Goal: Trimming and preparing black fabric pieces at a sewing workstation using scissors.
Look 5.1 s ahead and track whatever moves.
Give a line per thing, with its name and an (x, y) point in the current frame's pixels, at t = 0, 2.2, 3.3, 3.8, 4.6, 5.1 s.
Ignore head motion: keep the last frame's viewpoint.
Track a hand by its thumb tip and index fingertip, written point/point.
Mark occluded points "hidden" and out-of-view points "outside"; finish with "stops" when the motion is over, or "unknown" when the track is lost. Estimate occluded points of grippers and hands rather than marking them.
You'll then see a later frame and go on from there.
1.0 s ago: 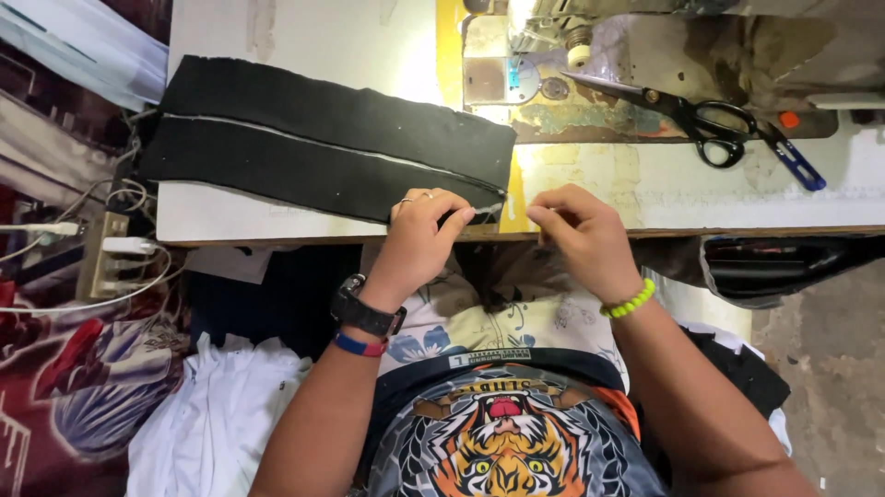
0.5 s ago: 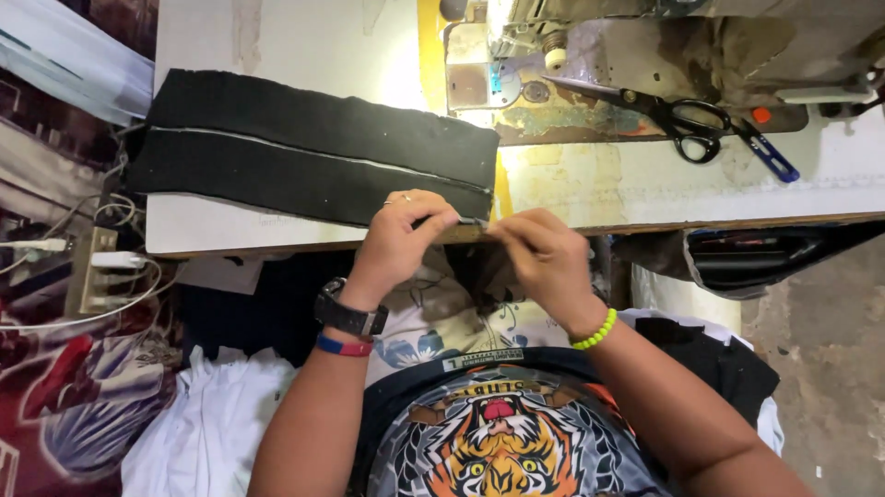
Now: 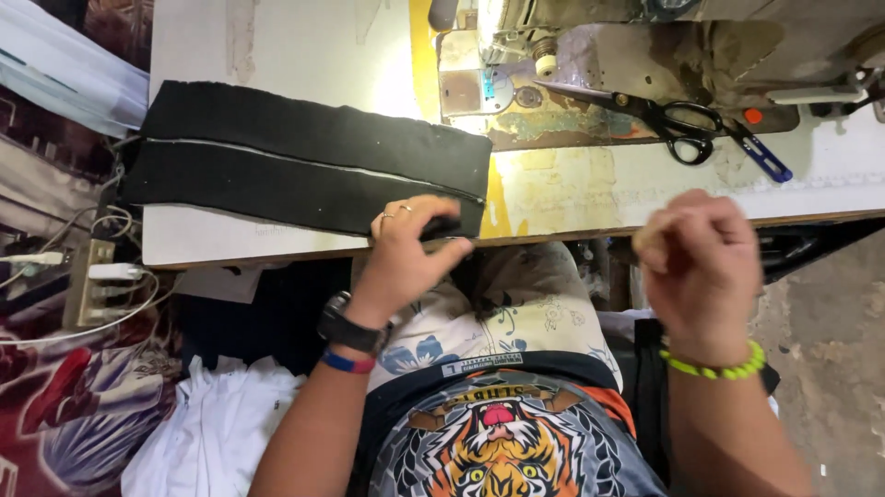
long white thread strand: hidden (478, 298) (532, 363) (797, 336) outside hidden
left hand: (466, 244)/(459, 219) (500, 359)/(459, 298) (531, 395)/(543, 399) (443, 346)/(442, 331) (455, 355)/(453, 344) (449, 337)/(450, 330)
right hand: (678, 217)/(682, 234) (855, 274)/(839, 264) (590, 384)/(570, 379) (829, 352)/(835, 365) (658, 289)/(687, 278) (691, 324)/(714, 295)

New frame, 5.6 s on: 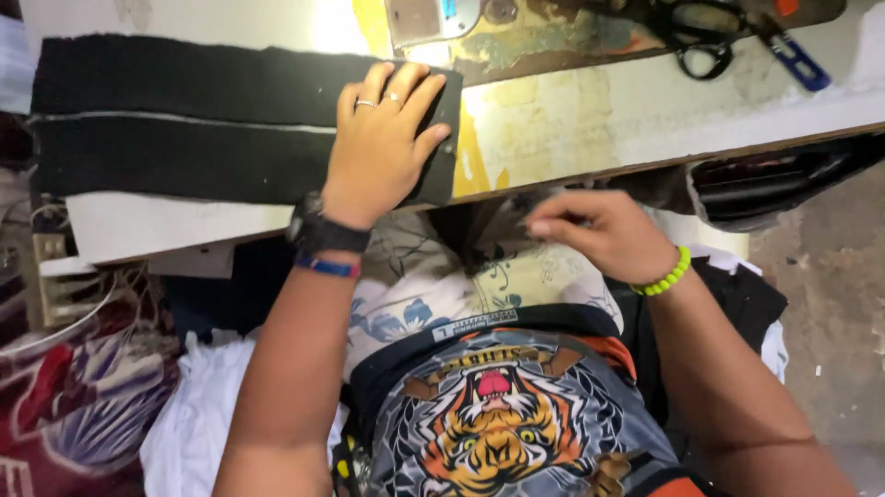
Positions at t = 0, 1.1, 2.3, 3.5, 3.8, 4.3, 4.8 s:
left hand: (445, 124)/(440, 93) (429, 100)/(424, 101) stops
right hand: (537, 231)/(529, 224) (446, 143)/(451, 151) (456, 129)/(455, 134) (455, 129)/(453, 131) (453, 129)/(450, 130) (455, 132)/(451, 131) (460, 129)/(456, 133)

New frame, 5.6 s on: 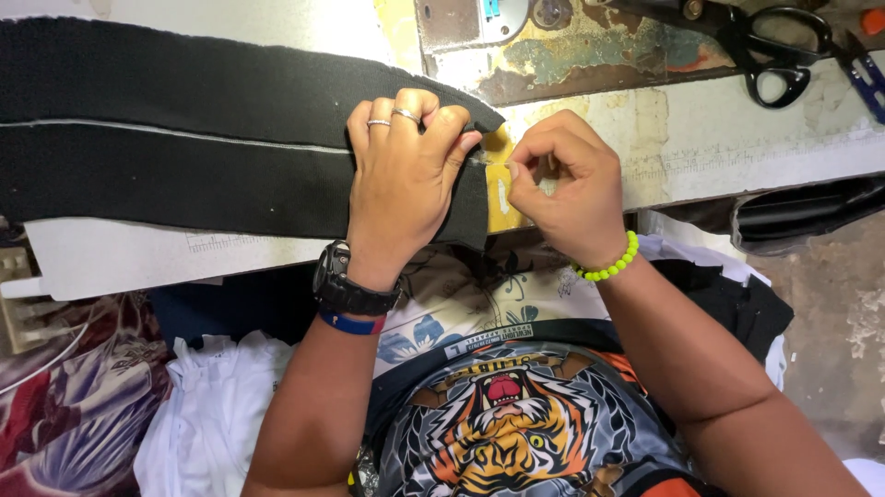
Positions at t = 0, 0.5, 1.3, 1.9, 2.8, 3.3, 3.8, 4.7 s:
blue-handled thread snips: (863, 77) (863, 77) (851, 81) (754, 108) (541, 166) (530, 169) (538, 153) (507, 211)
left hand: (473, 132)/(457, 132) (473, 133)/(456, 132) (473, 130)/(459, 132) (455, 126)/(446, 131) (461, 144)/(472, 140) (483, 154)/(469, 162) (479, 145)/(463, 161) (471, 139)/(458, 160)
right hand: (515, 165)/(514, 173) (484, 156)/(488, 164) (841, 86)/(853, 60) (596, 199)/(575, 201) (504, 145)/(504, 153) (493, 147)/(492, 150) (500, 137)/(482, 135) (509, 204)/(494, 226)

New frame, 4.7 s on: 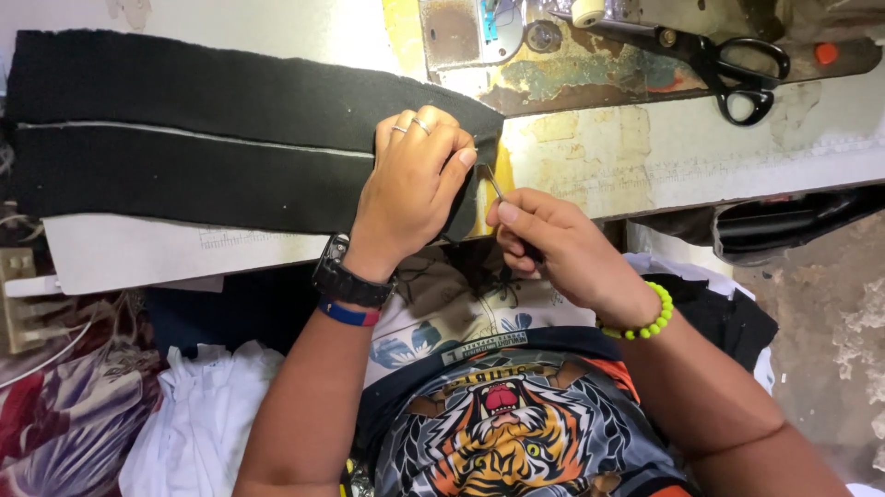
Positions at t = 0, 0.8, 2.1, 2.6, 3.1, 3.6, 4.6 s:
blue-handled thread snips: (506, 204) (500, 206) (536, 190) (559, 174) (544, 164) (520, 213) (509, 196)
right hand: (506, 206)/(492, 228) (499, 193)/(481, 218) (540, 175)/(519, 193) (506, 182)/(506, 161) (501, 161)/(495, 160) (525, 194)/(507, 222) (513, 185)/(499, 218)

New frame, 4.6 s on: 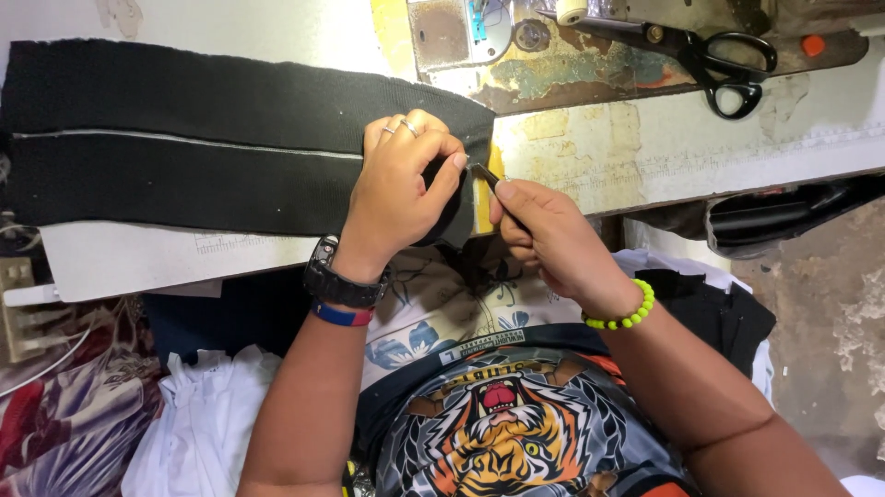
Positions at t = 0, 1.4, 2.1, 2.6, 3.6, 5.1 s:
black fabric panel with white center line: (246, 145) (249, 146) (237, 159) (246, 179) (259, 166) (253, 155)
blue-handled thread snips: (501, 195) (494, 184) (806, 101) stops
left hand: (463, 153)/(455, 167) (464, 151)/(457, 165) (474, 164)/(462, 176) (499, 178)/(494, 179) (492, 190)/(483, 152) (485, 183)/(480, 174)
right hand: (504, 183)/(491, 217) (506, 181)/(493, 204) (695, 113)/(690, 103) (496, 184)/(476, 168) (503, 155)/(500, 155) (496, 193)/(501, 186)

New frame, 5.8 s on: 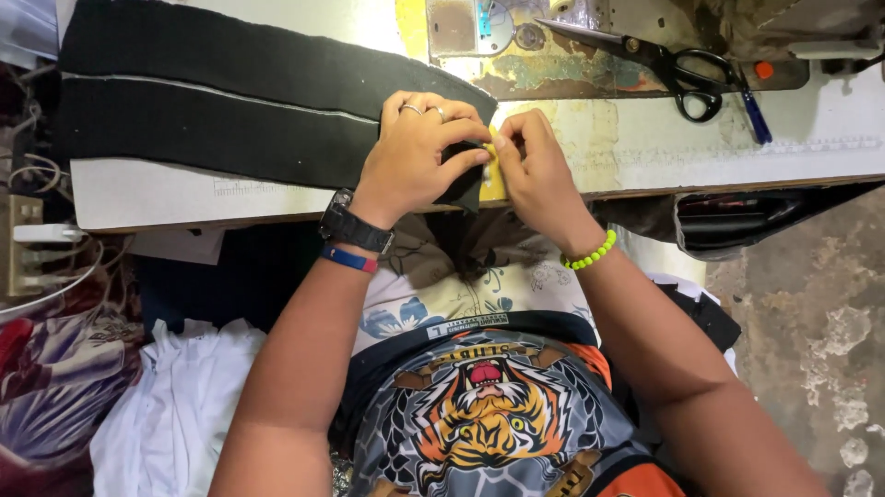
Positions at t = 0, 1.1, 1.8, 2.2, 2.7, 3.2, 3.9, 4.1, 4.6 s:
left hand: (486, 149)/(483, 143) (482, 150)/(478, 146) (479, 150)/(477, 144) (479, 149)/(474, 157) (480, 152)/(473, 157) (475, 148)/(473, 153) (485, 160)/(488, 106) (488, 175)/(493, 103) (492, 183)/(494, 94)
right hand: (501, 135)/(501, 143) (497, 142)/(493, 146) (491, 145)/(488, 145) (492, 152)/(493, 158) (496, 154)/(497, 161) (501, 149)/(501, 156) (486, 164)/(499, 140) (495, 158)/(493, 146) (508, 148)/(507, 150)

